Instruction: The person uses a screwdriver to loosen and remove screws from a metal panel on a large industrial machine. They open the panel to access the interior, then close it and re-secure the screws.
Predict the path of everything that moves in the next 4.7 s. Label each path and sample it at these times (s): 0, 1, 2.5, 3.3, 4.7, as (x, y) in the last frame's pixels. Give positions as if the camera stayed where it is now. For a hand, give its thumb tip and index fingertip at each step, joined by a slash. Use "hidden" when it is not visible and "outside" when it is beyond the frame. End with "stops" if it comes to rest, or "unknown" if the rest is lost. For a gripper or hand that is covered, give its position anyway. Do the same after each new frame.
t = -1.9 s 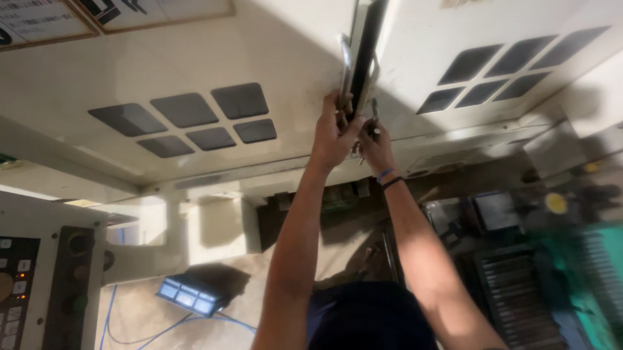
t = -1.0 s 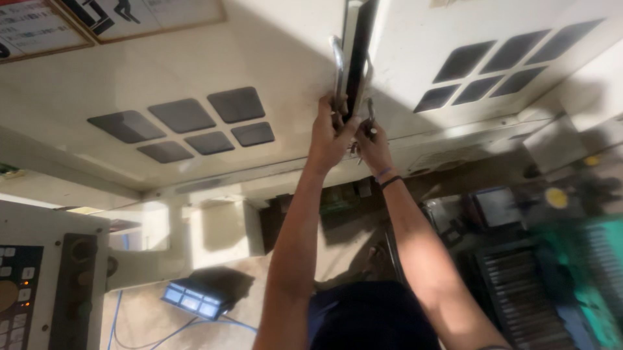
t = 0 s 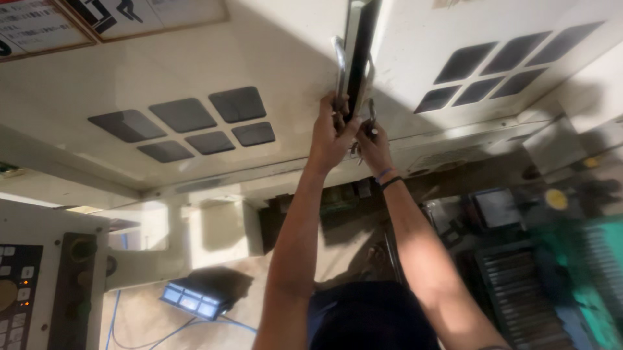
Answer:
cream sliding machine door with warning labels: (203, 92) (204, 93) (176, 97) (40, 110) (108, 112)
cream sliding machine door with tape marks: (491, 52) (490, 53) (494, 54) (494, 56) (472, 57)
thin steel rod: (368, 146) (368, 147) (371, 146) (382, 142) (343, 152)
left hand: (357, 118)/(340, 93) (358, 119)/(343, 96) (332, 120)/(318, 105) (224, 120)/(207, 129) (272, 120)/(256, 120)
right hand: (357, 126)/(357, 135) (357, 127)/(358, 135) (357, 127)/(364, 136) (367, 125)/(377, 133) (336, 142)/(343, 138)

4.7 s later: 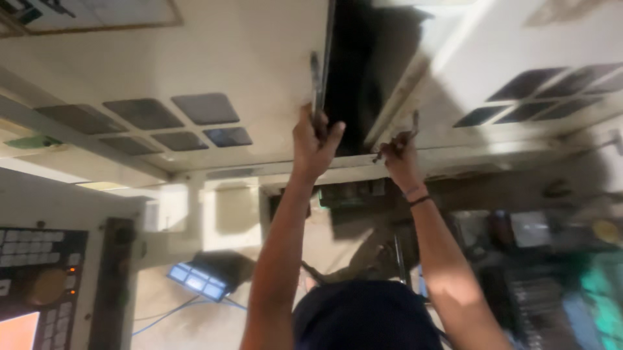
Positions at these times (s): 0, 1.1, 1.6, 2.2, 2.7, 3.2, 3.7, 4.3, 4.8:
cream sliding machine door with warning labels: (164, 92) (247, 81) (240, 87) (252, 93) stops
cream sliding machine door with tape marks: (557, 75) (536, 76) (532, 73) (538, 76) (548, 78) stops
thin steel rod: (392, 157) (383, 172) (383, 158) (384, 161) stops
left hand: (339, 122)/(322, 120) (404, 132)/(390, 103) (398, 123)/(388, 111) (383, 196)/(371, 180) (387, 259)/(379, 245) (388, 272)/(381, 258) (390, 265)/(384, 254) (400, 240)/(393, 228) (422, 117)/(394, 98)
right hand: (386, 145)/(394, 142) (379, 144)/(376, 132) (376, 145)/(378, 123) (374, 147)/(384, 145) (381, 149)/(387, 149) (379, 153)/(386, 152) (378, 154)/(386, 154) (378, 151)/(387, 153) (374, 151)/(374, 141)

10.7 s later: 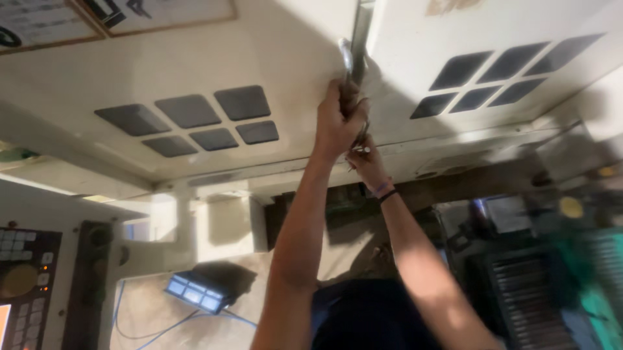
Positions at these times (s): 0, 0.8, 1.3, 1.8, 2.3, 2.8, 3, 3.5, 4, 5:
cream sliding machine door with warning labels: (207, 88) (207, 87) (206, 87) (206, 87) (205, 88) (205, 88) (205, 89) (205, 88) (205, 90) (174, 93)
left hand: (365, 102)/(354, 93) (366, 100)/(354, 92) (365, 102)/(355, 92) (366, 102)/(354, 93) (365, 102)/(354, 94) (366, 101)/(354, 93) (365, 102)/(353, 92) (365, 103)/(354, 93) (364, 102)/(354, 93) (334, 105)/(322, 97)

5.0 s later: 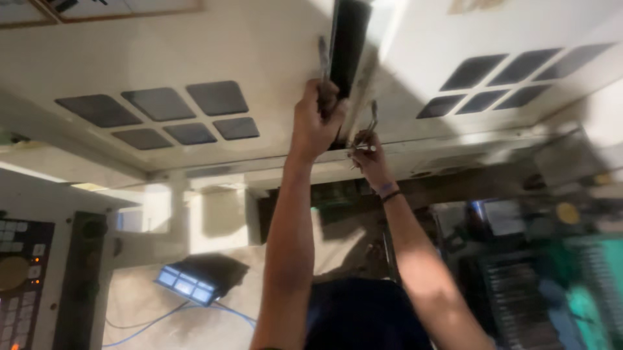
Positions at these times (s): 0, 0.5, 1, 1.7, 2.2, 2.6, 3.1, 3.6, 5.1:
cream sliding machine door with warning labels: (178, 83) (99, 90) outside outside outside outside outside outside outside
cream sliding machine door with tape marks: (502, 62) (512, 64) (444, 59) (444, 59) hidden hidden hidden hidden hidden
thin steel rod: (364, 157) (363, 160) (361, 173) (265, 131) (218, 18) (212, 12) (205, 5) outside hidden
thin steel rod: hidden hidden hidden outside outside outside (226, 18) (213, 15) hidden
left hand: (344, 102)/(331, 93) (279, 104)/(263, 105) (191, 89)/(176, 98) (124, 48)/(110, 51) (123, 45)/(105, 40) (122, 39)/(107, 35) (123, 48)/(109, 44) (121, 50)/(104, 43) (152, 30)/(131, 22)
right hand: (354, 150)/(357, 137) (356, 148)/(356, 141) (355, 158)/(364, 146) (259, 129)/(260, 124) (215, 10)/(213, 17) outside/(221, 3) (239, 1)/(225, 1) outside (236, 4)/(240, 6)

